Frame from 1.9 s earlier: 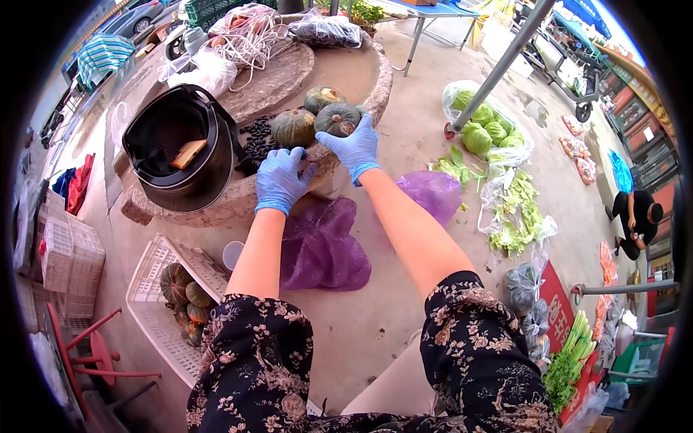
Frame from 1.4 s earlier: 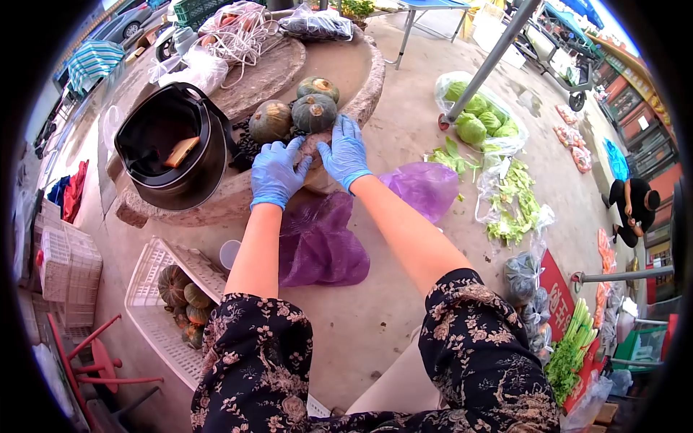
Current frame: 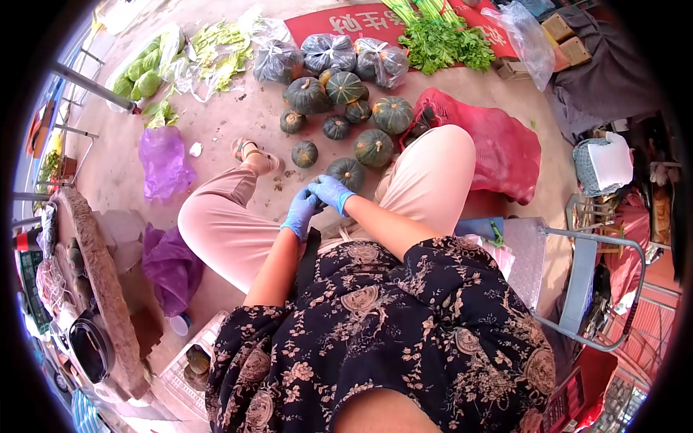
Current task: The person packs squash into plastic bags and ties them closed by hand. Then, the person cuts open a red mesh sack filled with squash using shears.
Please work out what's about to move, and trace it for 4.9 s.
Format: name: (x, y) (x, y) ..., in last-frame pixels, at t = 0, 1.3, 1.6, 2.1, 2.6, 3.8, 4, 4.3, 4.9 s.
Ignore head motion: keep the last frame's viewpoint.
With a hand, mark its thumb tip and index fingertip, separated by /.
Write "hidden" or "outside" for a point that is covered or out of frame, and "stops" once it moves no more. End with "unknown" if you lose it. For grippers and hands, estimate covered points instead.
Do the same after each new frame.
large olive-green and orange squash: (374, 147) (374, 147) (374, 147) (371, 147) (325, 120) (298, 152) (298, 156) (304, 159) (351, 133)
left hand: (318, 192)/(319, 189) (328, 181)/(333, 182) (322, 166)/(327, 169) (321, 167)/(324, 171) (299, 148)/(312, 154) (261, 153)/(280, 144) (263, 156)/(281, 147) (274, 156)/(289, 150) (339, 121)/(336, 124)
right hand: (308, 185)/(309, 186) (330, 172)/(327, 179) (367, 148)/(368, 153) (377, 138)/(383, 143) (337, 111)/(338, 112) (307, 128)/(307, 131) (296, 150)/(311, 132) (304, 149)/(302, 145) (360, 118)/(357, 121)

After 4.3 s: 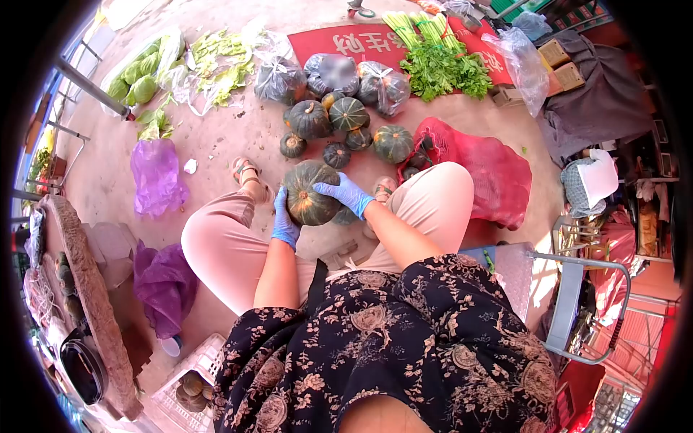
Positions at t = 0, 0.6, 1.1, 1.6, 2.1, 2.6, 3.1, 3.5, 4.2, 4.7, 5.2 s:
large olive-green and orange squash: (312, 193) (354, 163) (363, 163) stops
clear plastic bag: hidden hidden hidden hidden (456, 296) (451, 300) (447, 286) (454, 280) (485, 227) (382, 164) (347, 179)
left hand: (282, 188)/(297, 181) (344, 151)/(340, 152) (361, 159)/(347, 156) (471, 149)/(473, 142) (469, 259)/(467, 260) (472, 264)/(469, 265) (453, 270)/(456, 263) (465, 265)/(460, 261) (473, 189)/(474, 184) (332, 141)/(337, 138) (301, 186)/(310, 175)
right hand: (316, 186)/(312, 180) (365, 150)/(361, 151) (366, 164)/(386, 168) (477, 151)/(478, 141) (476, 288)/(484, 291) (459, 288)/(464, 286) (477, 271)/(475, 270) (457, 280)/(464, 273) (511, 226)/(486, 213) (422, 145)/(419, 138) (337, 210)/(326, 207)

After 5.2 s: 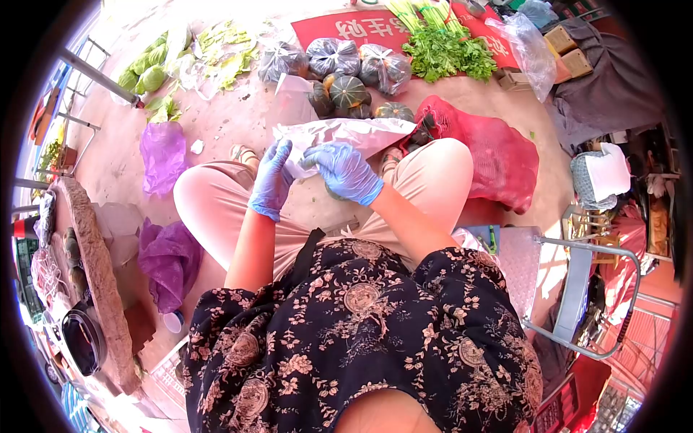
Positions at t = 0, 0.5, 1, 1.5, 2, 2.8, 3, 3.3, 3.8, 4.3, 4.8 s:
clear plastic bag: (330, 135) (306, 147) (322, 179) (333, 171) (312, 169) (294, 175) (270, 145) (252, 144) (263, 118) (272, 116) (263, 115)
large dark green squash with curved stem: (323, 99) (323, 99) (323, 99) (323, 99) (323, 99) (323, 99) (323, 99) (323, 99) (323, 99) (309, 96) (299, 95)
left hand: (286, 142)/(296, 134) (310, 177)/(301, 176) (295, 164)/(299, 166) (314, 184)/(306, 175) (268, 167)/(266, 170) (238, 146)/(228, 152) (216, 113)/(220, 114) (203, 112)/(212, 113) (221, 107)/(222, 108) (250, 118)/(244, 115) (241, 111)/(245, 113)
right hand: (321, 165)/(310, 162) (296, 169)/(299, 179) (329, 164)/(338, 166) (361, 140)/(354, 145) (350, 160)/(355, 153) (351, 156)/(355, 153) (326, 139)/(333, 138) (304, 134)/(310, 138) (318, 95)/(324, 101) (309, 91)/(323, 100) (311, 93)/(309, 93)

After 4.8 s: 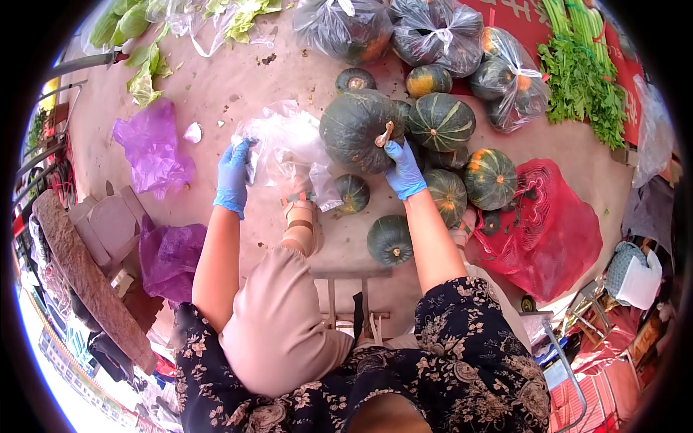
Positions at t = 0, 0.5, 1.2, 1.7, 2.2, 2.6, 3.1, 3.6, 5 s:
clear plastic bag: (287, 149) (264, 142) (237, 139) (242, 127) (242, 134) (233, 144) (234, 144) (238, 132) (270, 117)
large dark green squash with curved stem: (362, 131) (288, 169) (279, 130) (257, 171) (277, 128) (266, 115) (267, 115) (259, 121) (309, 99)
left hand: (246, 142)/(254, 141) (235, 151)/(248, 148) (211, 152)/(225, 140) (220, 161)/(228, 151) (241, 178)/(259, 179) (203, 172)/(221, 164) (206, 170)/(223, 162) (203, 164)/(218, 156) (194, 147)/(205, 126)
right hand: (387, 143)/(383, 127) (308, 168)/(301, 153) (273, 139)/(310, 104) (258, 163)/(262, 149) (265, 131)/(289, 125) (268, 107)/(286, 89) (267, 112)/(292, 91) (284, 107)/(301, 96) (377, 61)/(371, 49)

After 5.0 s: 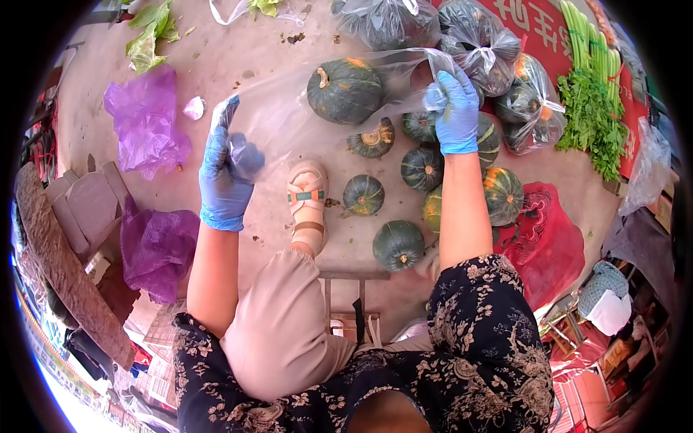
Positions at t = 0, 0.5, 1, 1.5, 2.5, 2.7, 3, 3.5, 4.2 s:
clear plastic bag: (325, 106) (364, 118) (382, 113) (398, 114) (393, 109) (390, 107) (404, 96) (328, 105) (344, 110)
large green squash with pale stripes: (486, 139) (486, 139) (475, 141) (483, 145) (473, 146) (462, 169) (364, 138) (291, 125) (319, 132)
left hand: (222, 127)/(237, 101) (245, 121)/(260, 92) (290, 121)/(296, 86) (321, 119)/(325, 87) (314, 108)/(311, 81) (313, 118)/(317, 89) (277, 139)/(289, 108) (241, 139)/(248, 112) (264, 143)/(275, 118)
right hand: (445, 73)/(440, 59) (508, 117)/(512, 109) (472, 151)/(495, 125) (473, 156)/(495, 117) (484, 138)/(471, 118) (487, 160)/(451, 136) (398, 119)/(360, 104) (306, 127)/(316, 114) (366, 118)/(360, 110)

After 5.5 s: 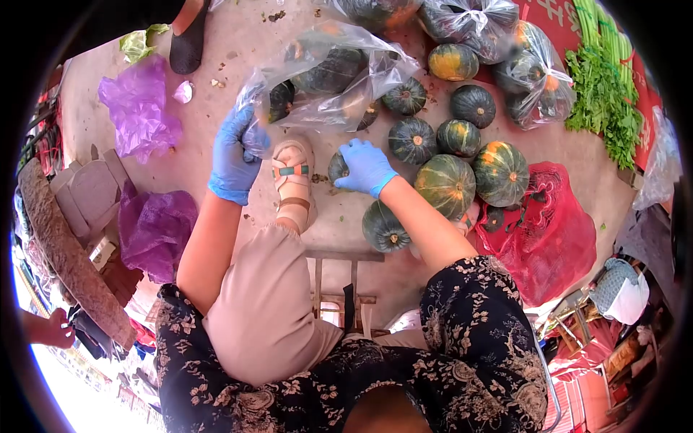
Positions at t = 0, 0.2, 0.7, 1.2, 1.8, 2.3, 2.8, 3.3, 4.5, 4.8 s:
clear plastic bag: (323, 84) (322, 82) (323, 73) (307, 78) (320, 79) (283, 76) (285, 83) (234, 90) (253, 89) (259, 88)
large dark green squash with curved stem: (327, 68) (327, 68) (327, 68) (327, 68) (327, 68) (327, 68) (327, 68) (285, 85) (291, 88) (298, 89)
large green squash with pale stripes: (277, 102) (277, 102) (277, 102) (277, 102) (277, 102) (277, 102) (277, 102) (225, 92) (227, 92) (231, 88)
small green ribbed squash: (345, 170) (345, 174) (358, 164) (292, 103) (303, 115) (303, 115) (303, 115) (262, 113) (266, 123) (266, 122)
small dark green squash: (404, 96) (404, 96) (404, 96) (404, 96) (405, 91) (285, 86) (269, 89) (245, 64) (245, 53) (259, 48)
left hand: (248, 110)/(257, 90) (247, 106)/(247, 120) (236, 106)/(242, 85) (227, 123)/(239, 96) (220, 106)/(234, 72) (207, 110)/(224, 76) (197, 112)/(215, 78) (137, 113)/(149, 83) (183, 115)/(202, 94) (187, 115)/(205, 95)
right hand: (344, 176)/(346, 154) (345, 185)/(329, 149) (383, 148)/(334, 136) (326, 104)/(326, 91) (392, 99)/(416, 73) (281, 106)/(309, 60) (357, 54)/(366, 42) (282, 41)/(276, 52) (264, 53)/(282, 43) (275, 58)/(297, 40)

